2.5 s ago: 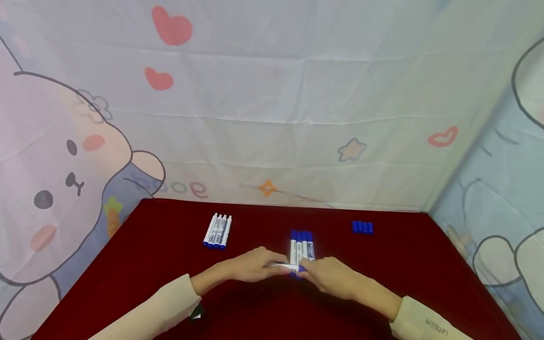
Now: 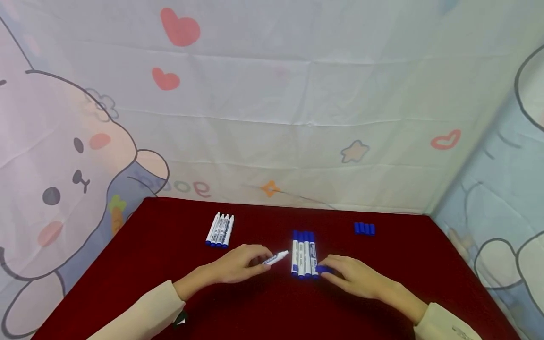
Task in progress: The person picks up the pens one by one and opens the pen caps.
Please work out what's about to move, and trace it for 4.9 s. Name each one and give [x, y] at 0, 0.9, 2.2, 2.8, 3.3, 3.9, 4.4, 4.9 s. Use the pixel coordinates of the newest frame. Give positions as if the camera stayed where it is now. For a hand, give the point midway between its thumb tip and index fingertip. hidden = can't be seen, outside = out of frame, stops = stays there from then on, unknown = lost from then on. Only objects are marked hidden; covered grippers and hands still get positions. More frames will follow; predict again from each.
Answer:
white marker pen: [274, 259] [249, 248] [211, 218] [202, 220] [205, 226] [208, 229] stops
blue pen cap: [322, 269] [325, 274] [325, 281] [325, 280] [326, 280] [326, 281] [325, 280] [337, 274]
left hand: [271, 258] [254, 244] [217, 214] [209, 212] [212, 218] [213, 220] [212, 219] [208, 214]
right hand: [314, 265] [316, 270] [317, 277] [317, 276] [317, 277] [317, 277] [318, 276] [329, 269]

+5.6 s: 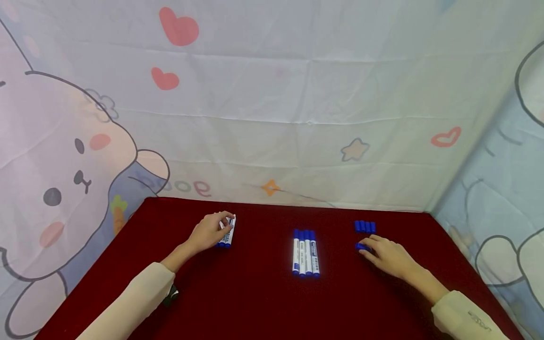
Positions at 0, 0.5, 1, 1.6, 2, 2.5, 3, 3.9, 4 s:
blue pen cap: [362, 246] [376, 230] [384, 222] [378, 225] stops
white marker pen: [296, 254] [296, 254] [296, 254] [296, 254] [296, 254] [297, 254] [296, 254] [278, 247] [278, 246]
left hand: [234, 219] [253, 226] [276, 235] [290, 241] [292, 243] [293, 244] [292, 245] [277, 244] [276, 244]
right hand: [353, 244] [366, 229] [373, 219] [371, 221] [371, 221] [372, 221] [372, 220] [345, 228] [343, 229]

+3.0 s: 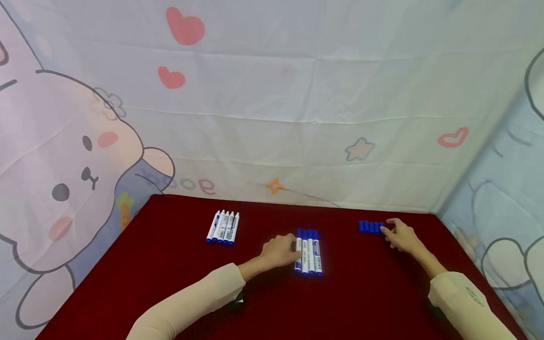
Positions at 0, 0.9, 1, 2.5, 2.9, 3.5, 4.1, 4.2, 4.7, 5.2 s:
white marker pen: [298, 253] [281, 246] [280, 245] [291, 259] [290, 260] [279, 256] [268, 252] [266, 252] [252, 235] [232, 221]
blue pen cap: [299, 233] [293, 235] [291, 234] [310, 262] [310, 265] [344, 249] [335, 258] [335, 259] [333, 263] [330, 266]
left hand: [294, 244] [280, 243] [278, 243] [289, 256] [294, 260] unknown
right hand: [375, 221] [348, 228] [346, 229] [305, 258] [303, 262] [330, 251] [323, 255] [323, 256] [322, 259] [321, 262]

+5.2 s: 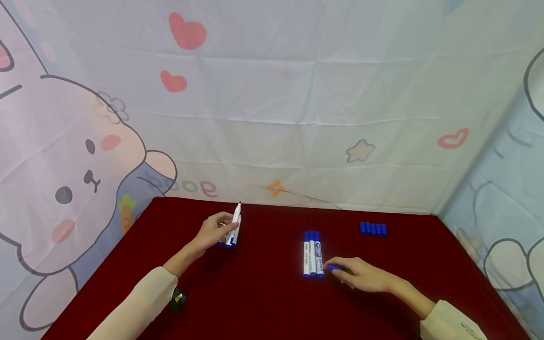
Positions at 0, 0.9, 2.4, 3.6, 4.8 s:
white marker pen: [234, 223] [212, 219] [210, 228] hidden [210, 228]
blue pen cap: [332, 267] [331, 270] [334, 272] [354, 242] [388, 221]
left hand: [237, 218] [217, 212] [216, 218] [248, 219] [278, 237]
right hand: [323, 264] [322, 267] [324, 269] [345, 239] [379, 217]

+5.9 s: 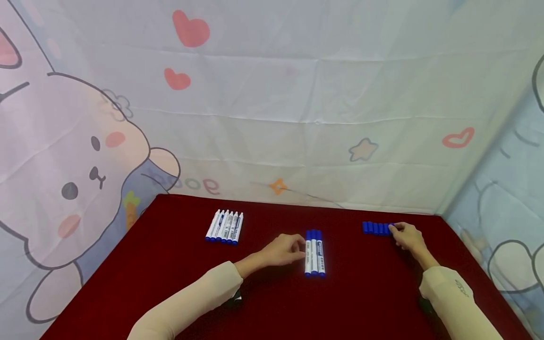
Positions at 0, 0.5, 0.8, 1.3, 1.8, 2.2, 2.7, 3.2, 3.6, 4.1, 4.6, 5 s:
white marker pen: [308, 254] [308, 254] [308, 254] [299, 252] [284, 251] [279, 252] [289, 259] [294, 266] [296, 267] [294, 269] [268, 253] [285, 259]
blue pen cap: [309, 234] [308, 234] [308, 234] [306, 234] [296, 238] [295, 240] [308, 258] [312, 266] [316, 267] [313, 270] [344, 258] [332, 261]
left hand: [301, 245] [305, 245] [305, 247] [298, 249] [285, 249] [279, 249] [286, 256] [293, 262] [301, 265] [300, 265] [273, 252] [285, 256]
right hand: [383, 222] [385, 222] [388, 221] [388, 226] [368, 232] [344, 237] [322, 246] [309, 261] [306, 269] [306, 269] [331, 260] [323, 260]

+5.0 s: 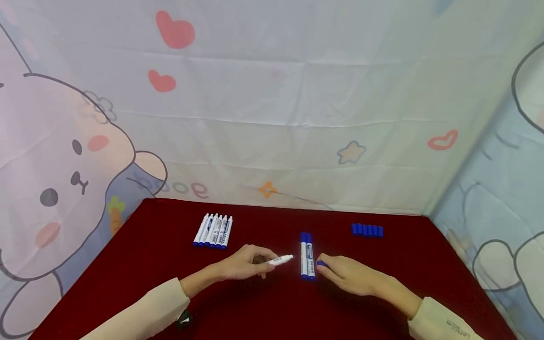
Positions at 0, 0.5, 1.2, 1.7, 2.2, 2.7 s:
white marker pen: [274, 263] [266, 260] [247, 240] [235, 232] [217, 218] hidden
blue pen cap: [320, 263] [325, 270] [327, 277] [327, 278] [327, 279] hidden
left hand: [274, 259] [270, 253] [253, 233] [240, 223] [222, 210] unknown
right hand: [312, 263] [314, 268] [315, 274] unknown

